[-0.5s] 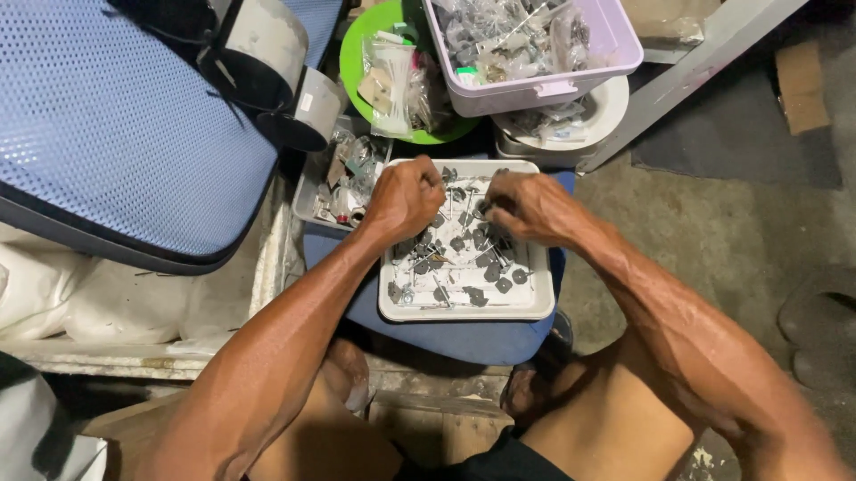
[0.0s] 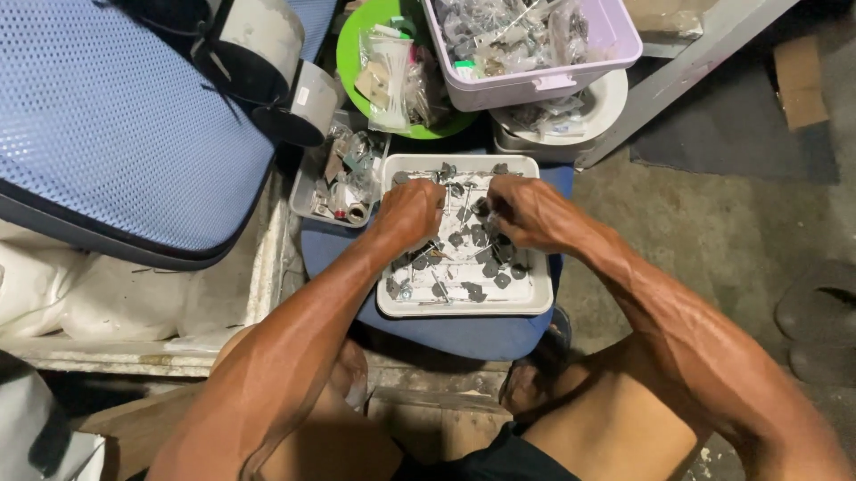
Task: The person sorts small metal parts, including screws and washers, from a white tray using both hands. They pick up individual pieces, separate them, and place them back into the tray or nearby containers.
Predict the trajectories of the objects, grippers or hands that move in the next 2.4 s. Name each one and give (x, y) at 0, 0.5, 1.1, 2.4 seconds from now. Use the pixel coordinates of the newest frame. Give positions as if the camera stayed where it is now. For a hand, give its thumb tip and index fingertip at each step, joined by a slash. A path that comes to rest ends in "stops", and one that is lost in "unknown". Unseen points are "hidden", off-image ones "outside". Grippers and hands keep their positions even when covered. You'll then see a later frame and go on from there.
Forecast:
metal screw with black washer: (483, 207) (490, 186) (470, 201) (499, 187)
small bunch of metal screws: hidden (458, 201) (441, 188) (473, 195)
left hand: (431, 220)/(436, 220) (454, 208)/(459, 200) (459, 200)/(462, 193) (464, 186)/(470, 189)
right hand: (503, 228)/(498, 213) (493, 194)/(491, 176) (472, 205)/(467, 196) (506, 179)/(494, 170)

